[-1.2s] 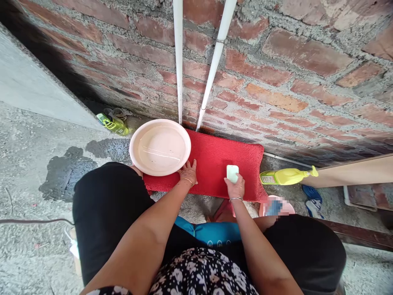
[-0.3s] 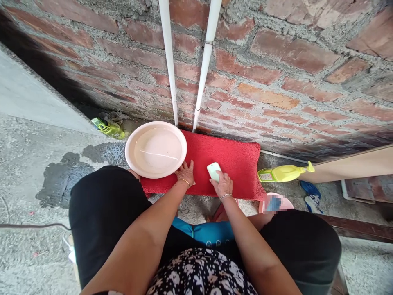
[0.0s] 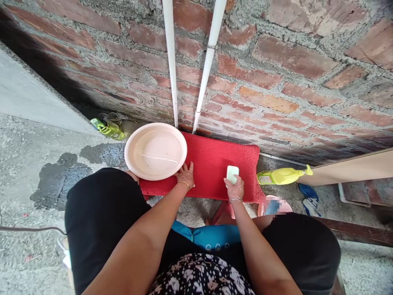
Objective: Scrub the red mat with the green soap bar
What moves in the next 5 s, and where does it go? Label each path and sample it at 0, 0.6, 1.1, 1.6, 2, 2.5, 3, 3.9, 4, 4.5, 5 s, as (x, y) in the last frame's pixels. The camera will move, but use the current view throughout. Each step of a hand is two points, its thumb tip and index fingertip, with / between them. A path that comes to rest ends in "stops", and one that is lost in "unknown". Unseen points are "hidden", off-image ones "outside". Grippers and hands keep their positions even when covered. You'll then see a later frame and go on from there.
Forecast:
pale green soap bar: (233, 175) (235, 174) (235, 176) (230, 176) (216, 174) (209, 173) (203, 173) (191, 181) (188, 181) (188, 176) (193, 167)
left hand: (194, 187)/(191, 162) (194, 187)/(191, 162) (194, 187)/(191, 162) (194, 187)/(191, 162) (194, 187)/(191, 162) (194, 187)/(191, 162) (194, 187)/(191, 162) (192, 180)/(188, 176) (189, 180)/(184, 174) (193, 184)/(186, 170) (199, 175)/(190, 163)
right hand: (225, 179)/(233, 176) (228, 178)/(237, 176) (229, 180)/(237, 177) (224, 181)/(232, 176) (213, 181)/(219, 175) (206, 179)/(211, 173) (201, 180)/(206, 173) (205, 183)/(208, 174) (219, 178)/(224, 174) (227, 182)/(232, 181) (227, 184)/(230, 182)

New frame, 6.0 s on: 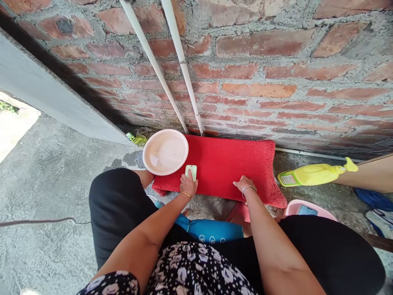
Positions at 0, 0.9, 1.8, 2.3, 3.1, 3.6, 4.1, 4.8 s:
pale green soap bar: (191, 174) (212, 164) (196, 149) (204, 143) (198, 147) (213, 155) (222, 163) (225, 164)
left hand: (197, 180)/(189, 169) (216, 172)/(210, 160) (204, 152)/(193, 146) (210, 148)/(201, 141) (205, 150)/(195, 144) (219, 162)/(212, 152) (225, 173)/(220, 160) (230, 173)/(223, 160)

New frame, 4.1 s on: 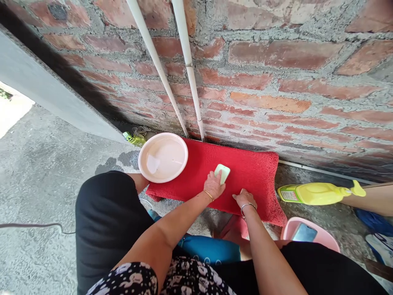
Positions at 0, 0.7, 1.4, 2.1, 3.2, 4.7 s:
pale green soap bar: (222, 174) (225, 175) (225, 180) (232, 185) (232, 180) (219, 195)
left hand: (224, 184)/(220, 170) (229, 186)/(223, 171) (228, 192)/(224, 176) (234, 197)/(230, 180) (234, 191)/(231, 176) (219, 206)/(218, 190)
right hand: (234, 194)/(239, 194) (233, 194)/(239, 193) (234, 194)/(240, 194) (236, 193)/(240, 193) (235, 193)/(240, 193) (257, 193)/(260, 199)

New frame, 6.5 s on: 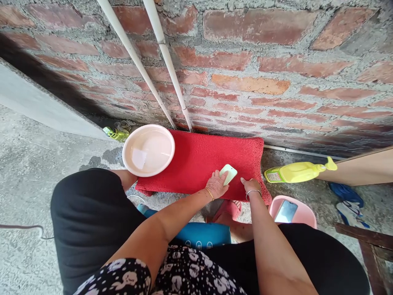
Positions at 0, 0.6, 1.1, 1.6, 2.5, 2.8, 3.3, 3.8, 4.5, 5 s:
pale green soap bar: (228, 175) (229, 174) (207, 148) (194, 140) (196, 137) (243, 159) (183, 151) (221, 172) (226, 187) (206, 180)
left hand: (227, 184)/(225, 170) (228, 183)/(227, 168) (214, 157)/(206, 147) (202, 147)/(194, 140) (205, 141)/(196, 137) (242, 168)/(240, 156) (191, 157)/(183, 150) (222, 184)/(219, 170) (226, 201)/(226, 184) (209, 191)/(204, 176)

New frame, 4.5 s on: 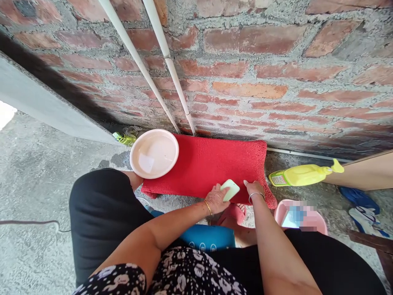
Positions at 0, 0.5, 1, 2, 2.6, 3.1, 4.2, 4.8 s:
pale green soap bar: (229, 190) (209, 183) (189, 178) (208, 188) (197, 192) (201, 193) (201, 176) (201, 165)
left hand: (230, 203)/(229, 187) (213, 194)/(208, 179) (194, 187)/(188, 175) (209, 200)/(206, 184) (188, 198)/(200, 184) (191, 197)/(204, 185) (206, 187)/(198, 172) (208, 174)/(201, 164)

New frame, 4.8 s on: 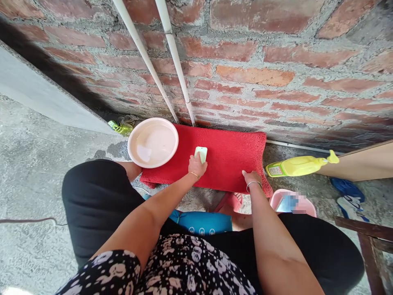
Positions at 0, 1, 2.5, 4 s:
pale green soap bar: (200, 155) (229, 182) (218, 158) (221, 152)
left hand: (207, 164)/(200, 154) (223, 191)/(228, 178) (218, 168)/(215, 157) (220, 162)/(219, 150)

